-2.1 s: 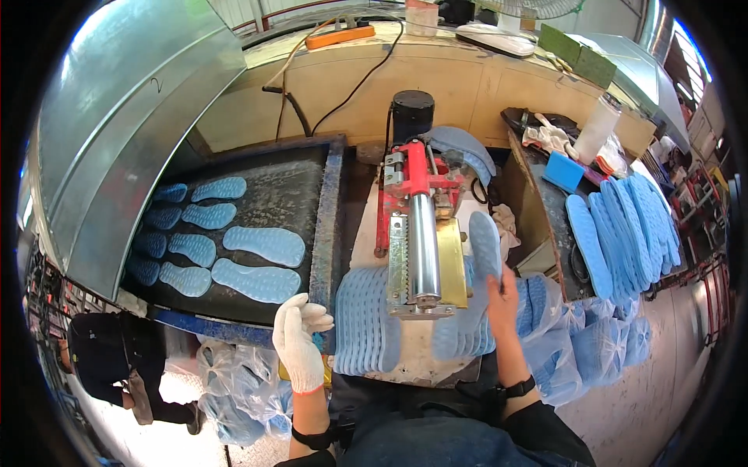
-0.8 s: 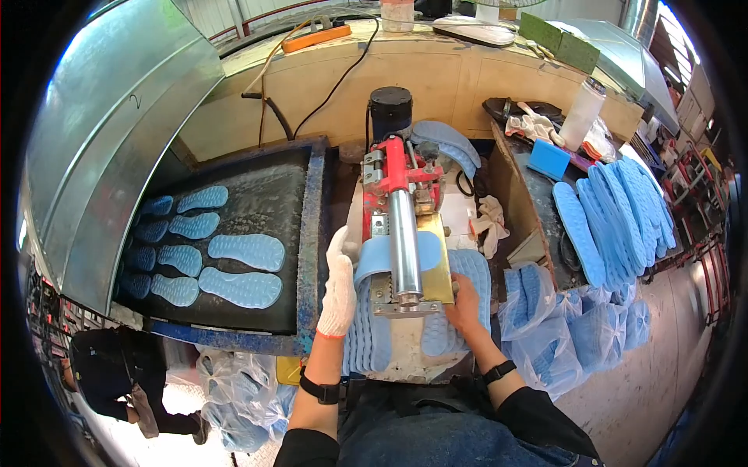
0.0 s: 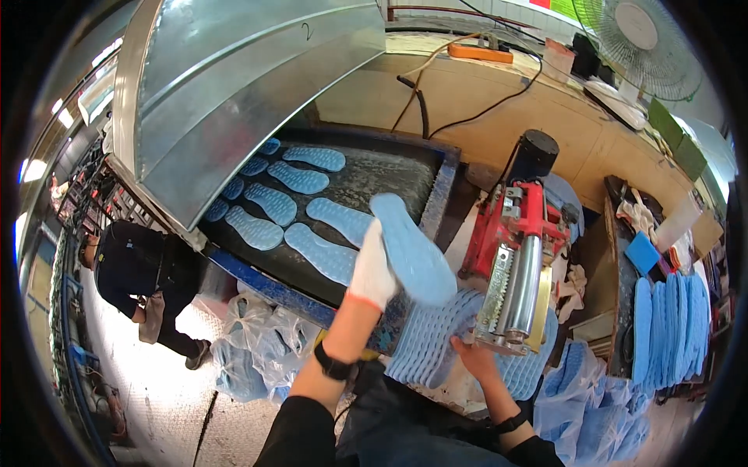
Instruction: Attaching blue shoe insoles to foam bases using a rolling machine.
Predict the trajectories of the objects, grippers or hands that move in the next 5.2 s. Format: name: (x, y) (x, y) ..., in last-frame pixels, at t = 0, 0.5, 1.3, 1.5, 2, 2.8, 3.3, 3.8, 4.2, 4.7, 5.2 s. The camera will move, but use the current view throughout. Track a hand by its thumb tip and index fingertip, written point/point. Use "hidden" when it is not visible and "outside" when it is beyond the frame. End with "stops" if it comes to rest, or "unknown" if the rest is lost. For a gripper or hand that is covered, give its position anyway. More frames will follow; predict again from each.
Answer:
blue foam insole: (411, 249) (369, 192) (358, 189) stops
blue foam insole: (453, 339) (472, 369) (523, 345) (545, 333) (566, 296) (548, 292) (537, 299) (489, 289) (440, 342) (385, 163) (391, 165)
left hand: (380, 219)/(403, 215) (337, 170)/(356, 172) (400, 294)/(402, 280) (400, 294)/(400, 279) unknown
right hand: (451, 341)/(472, 319) (482, 346)/(487, 335) (527, 340)/(528, 329) (544, 334)/(548, 325) (574, 324)/(583, 301) (561, 316)/(566, 298) (578, 329)/(582, 319) (512, 332)/(520, 315) (515, 332)/(518, 329) (525, 335)/(524, 329) (516, 336)/(517, 328)

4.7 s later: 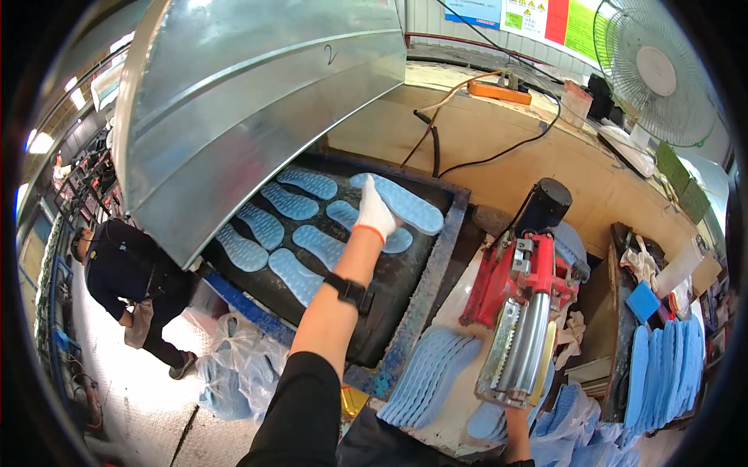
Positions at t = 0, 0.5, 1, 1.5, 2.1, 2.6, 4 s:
fanned stack of blue insoles: (497, 416) (497, 416) (497, 416) (497, 416) (497, 416) (497, 416) (504, 392)
left hand: (370, 174)/(400, 177) (377, 201)/(359, 163) (457, 322)/(449, 302) (442, 423)/(442, 415) (445, 457)/(431, 437) outside (451, 360)/(440, 333)
right hand: (521, 380)/(521, 373) (514, 382)/(515, 374) (513, 377)/(522, 366) outside unknown

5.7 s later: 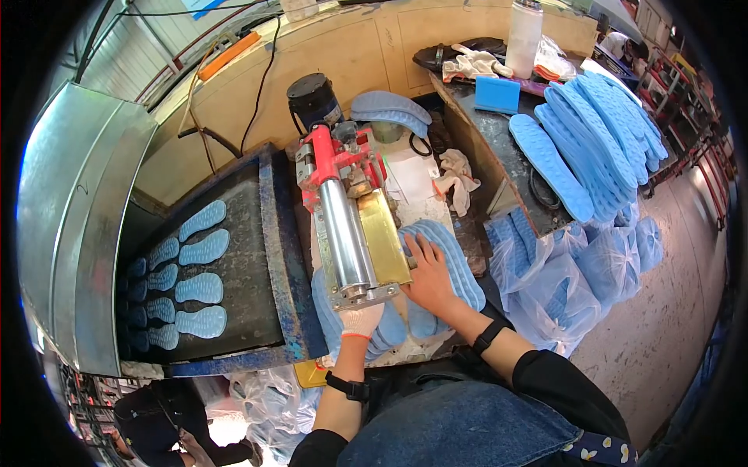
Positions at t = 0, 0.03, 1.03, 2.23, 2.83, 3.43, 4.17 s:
blue foam insole: hidden hidden hidden (417, 318) (329, 216) (334, 231) (340, 353)
fanned stack of blue insoles: (353, 318) (353, 317) (353, 317) (326, 328) stops
fanned stack of blue insoles: (442, 278) (442, 278) (440, 278) (394, 312) stops
left hand: (384, 287)/(368, 268) (384, 287)/(368, 268) (384, 290)/(369, 270) (372, 301)/(360, 282) (320, 242)/(318, 205) (328, 257)/(323, 226) (314, 344)/(306, 295)
right hand: (406, 276)/(400, 250) (406, 277)/(399, 250) (403, 277)/(399, 258) (418, 293)/(410, 277) (429, 276)/(429, 271) (434, 280)/(428, 272) (406, 329)/(392, 313)

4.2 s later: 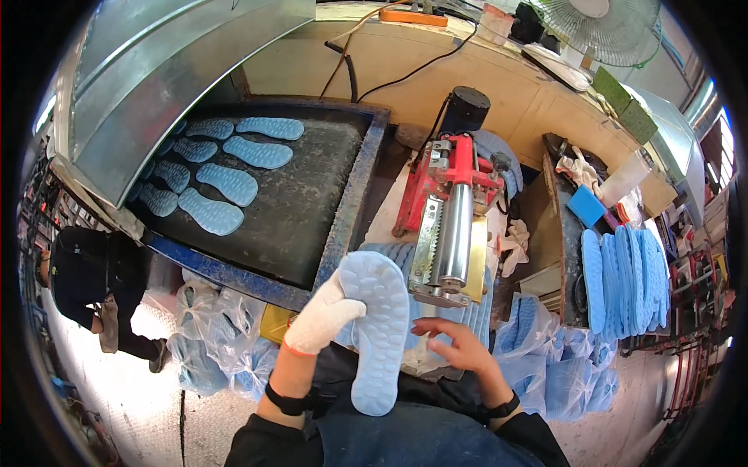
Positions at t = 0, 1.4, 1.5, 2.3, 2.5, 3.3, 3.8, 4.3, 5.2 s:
blue foam insole: (378, 330) (452, 248) (452, 250) (413, 246) (382, 281) (282, 234) (278, 229) stops
blue foam insole: hidden hidden hidden hidden hidden (413, 298) (470, 297) (468, 298) (454, 258)
left hand: (358, 310)/(375, 261) (342, 281)/(345, 247) (340, 278)/(342, 240) (377, 249)/(387, 230) (358, 270)/(387, 269) (249, 224)/(225, 231) (306, 276)/(308, 257) (342, 271)/(345, 255) (340, 272)/(342, 254)
right hand: (427, 339)/(421, 320) (524, 293)/(530, 280) (526, 294)/(531, 283) (468, 300)/(471, 291) (463, 302)/(466, 293) (414, 305)/(422, 291) (467, 301)/(468, 283) (465, 301)/(470, 284) (517, 290)/(522, 277)

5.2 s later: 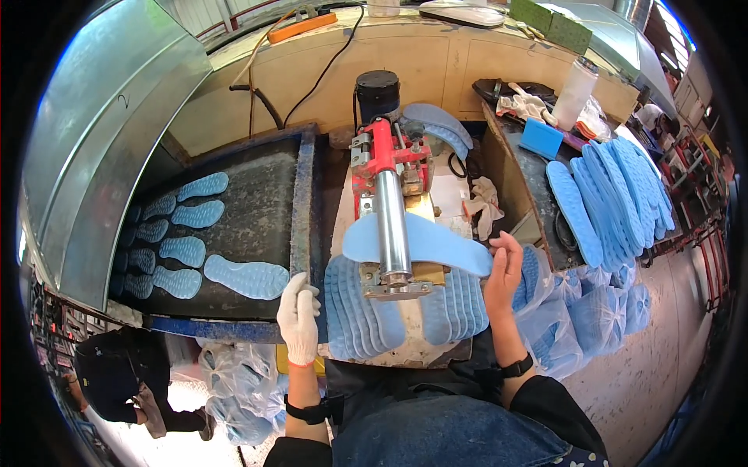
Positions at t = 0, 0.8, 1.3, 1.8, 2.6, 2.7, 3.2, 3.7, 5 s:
blue foam insole: (417, 243) (366, 268) (302, 277) (262, 232) (228, 244) stops
blue foam insole: hidden hidden hidden hidden (438, 317) (438, 317) (438, 317) (437, 316) (434, 229)
left hand: (310, 295)/(309, 277) (330, 286)/(347, 263) (263, 266)/(286, 252) (260, 224)/(241, 219) (302, 284)/(308, 275) (302, 284)/(308, 275) unknown
right hand: (494, 253)/(495, 237) (436, 293)/(438, 271) (441, 293)/(447, 272) (446, 295)/(450, 278) (428, 297)/(433, 283) (428, 296)/(437, 284) (428, 296)/(438, 285) (428, 296)/(438, 286) (462, 248)/(457, 228)

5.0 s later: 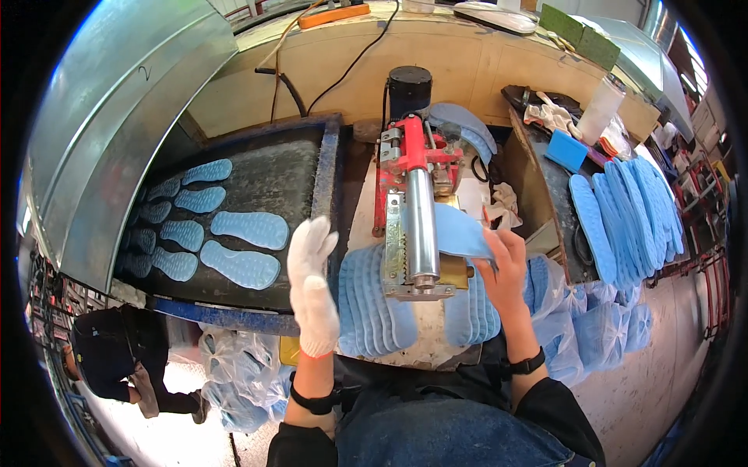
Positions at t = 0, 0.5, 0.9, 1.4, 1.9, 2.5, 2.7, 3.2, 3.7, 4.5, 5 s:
blue foam insole: (459, 232) (428, 237) (384, 249) (344, 275) (266, 185) (255, 192) stops
blue foam insole: hidden hidden hidden hidden hidden hidden (401, 299) (471, 270) (462, 227) (422, 225) (379, 258)
left hand: (315, 273)/(306, 224) (378, 234)/(365, 191) (354, 257)/(358, 231) (298, 254)/(328, 246) (235, 180)/(253, 173) (303, 247)/(297, 234) (321, 267)/(311, 251) (319, 268)/(310, 252) (320, 268)/(307, 242) (372, 233)/(364, 198) (347, 256)/(369, 241)
right hand: (484, 253)/(482, 233) (462, 273)/(466, 262) (455, 281)/(453, 271) (463, 282)/(462, 276) (460, 283)/(461, 281) (433, 288)/(434, 276) (396, 303)/(402, 286) (459, 271)/(463, 258) (493, 243)/(483, 219) (473, 260)/(482, 234) (460, 281)/(463, 260)

